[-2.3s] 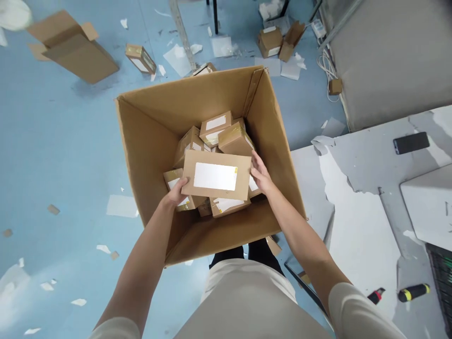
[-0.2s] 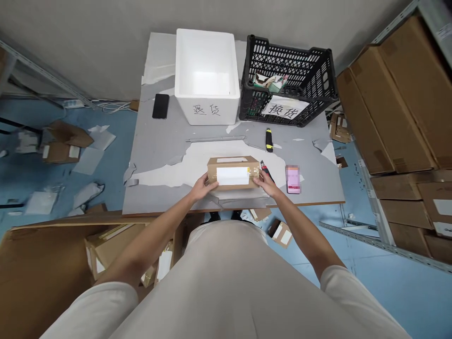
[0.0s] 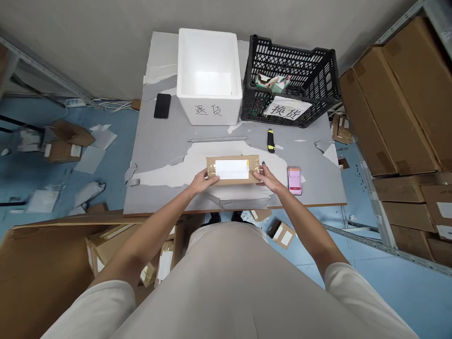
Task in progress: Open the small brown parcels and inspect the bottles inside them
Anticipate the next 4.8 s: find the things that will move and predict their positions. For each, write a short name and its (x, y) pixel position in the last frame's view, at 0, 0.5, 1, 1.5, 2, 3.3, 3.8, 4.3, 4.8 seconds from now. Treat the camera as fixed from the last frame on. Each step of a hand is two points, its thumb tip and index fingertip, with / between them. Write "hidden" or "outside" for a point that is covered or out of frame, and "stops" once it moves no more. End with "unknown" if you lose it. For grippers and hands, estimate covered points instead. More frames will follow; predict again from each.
right hand: (253, 174)/(255, 169) (250, 180)/(252, 175) (256, 185)/(252, 175) (252, 183)/(250, 179) (250, 170)/(250, 178) (251, 172)/(253, 177) (255, 176)/(250, 173) (250, 180)/(249, 172) (250, 171)/(247, 175)

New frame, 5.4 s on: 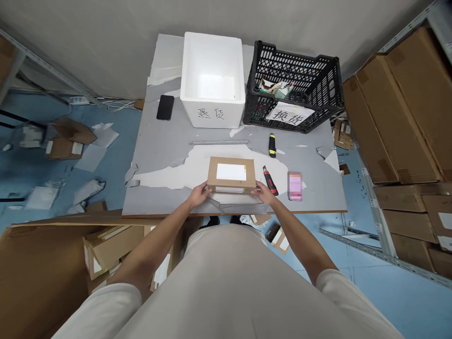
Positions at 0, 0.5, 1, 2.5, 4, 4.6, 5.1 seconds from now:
red and black utility knife: (270, 181) (270, 181) (269, 156) (265, 165) (276, 168) (278, 169) (276, 180)
left hand: (212, 190)/(213, 183) (216, 178)/(212, 177) (221, 185)/(217, 176) (217, 186)/(224, 181) (226, 189)/(223, 162) unknown
right hand: (251, 191)/(248, 181) (255, 172)/(252, 179) (271, 170)/(272, 160) (284, 179)/(261, 174) (264, 188)/(266, 176) (271, 195)/(267, 180) (274, 202)/(269, 188)

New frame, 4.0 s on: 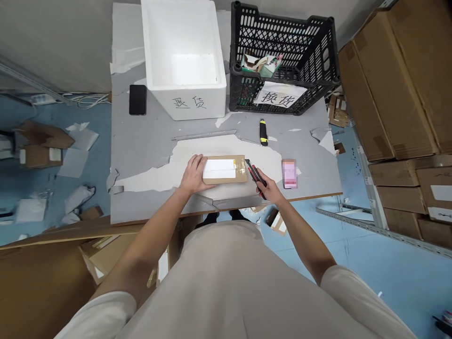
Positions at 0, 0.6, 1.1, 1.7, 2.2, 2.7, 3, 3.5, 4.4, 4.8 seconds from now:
red and black utility knife: (256, 176) (259, 179) (261, 187) (250, 176) (238, 143) (249, 184) (242, 193) (253, 171) (253, 177) (251, 175)
right hand: (256, 183)/(257, 168) (263, 189)/(258, 173) (267, 197)/(262, 182) (252, 175)/(253, 173) (238, 141)/(236, 139) (251, 183)/(249, 181) (244, 192)/(243, 188) (254, 170)/(253, 169) (252, 180)/(254, 169) (251, 179)/(254, 168)

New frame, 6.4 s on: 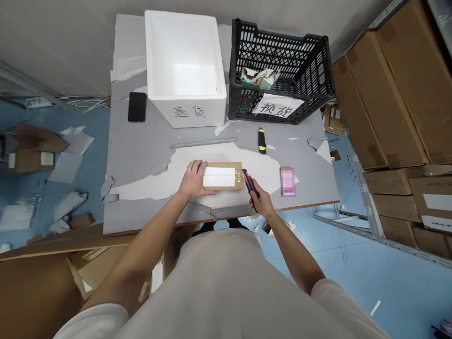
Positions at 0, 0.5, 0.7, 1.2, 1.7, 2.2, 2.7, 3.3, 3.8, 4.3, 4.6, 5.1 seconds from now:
red and black utility knife: (251, 186) (252, 188) (251, 198) (264, 183) (252, 180) (232, 193) stops
left hand: (216, 193)/(208, 162) (215, 192)/(208, 163) (215, 191)/(208, 163) (214, 186)/(208, 164) (218, 196)/(218, 183) (215, 197)/(218, 184) (214, 198)/(218, 185) (195, 193)/(195, 168) (195, 189)/(198, 167) (213, 184)/(213, 184) (206, 182)/(203, 172) (205, 195)/(190, 169)
right hand: (251, 191)/(253, 179) (258, 195)/(254, 182) (257, 204)/(253, 190) (269, 190)/(269, 178) (256, 185)/(261, 176) (215, 177)/(209, 166) (214, 153)/(221, 153) (225, 192)/(222, 176) (227, 205)/(220, 193) (228, 180)/(225, 182) (235, 176)/(234, 165) (238, 186)/(245, 162)

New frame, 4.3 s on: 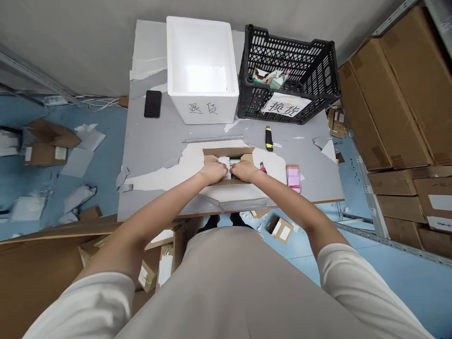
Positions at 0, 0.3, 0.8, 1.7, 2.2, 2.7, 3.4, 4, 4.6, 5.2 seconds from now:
bundle of crumpled paper and leaflets: (225, 165) (225, 165) (225, 165) (219, 171) (219, 176) (223, 174) (232, 169) (144, 183) (163, 180) (164, 179)
left hand: (224, 175)/(223, 176) (218, 173)/(214, 164) (216, 185)/(203, 161) (219, 165)/(223, 166) (218, 167)/(221, 167) (219, 167)/(222, 167) (225, 159)/(229, 162) (148, 181)/(145, 177) (162, 182)/(143, 179) (221, 192)/(213, 154)
right hand: (237, 172)/(234, 175) (244, 168)/(243, 159) (247, 178)/(253, 157) unknown

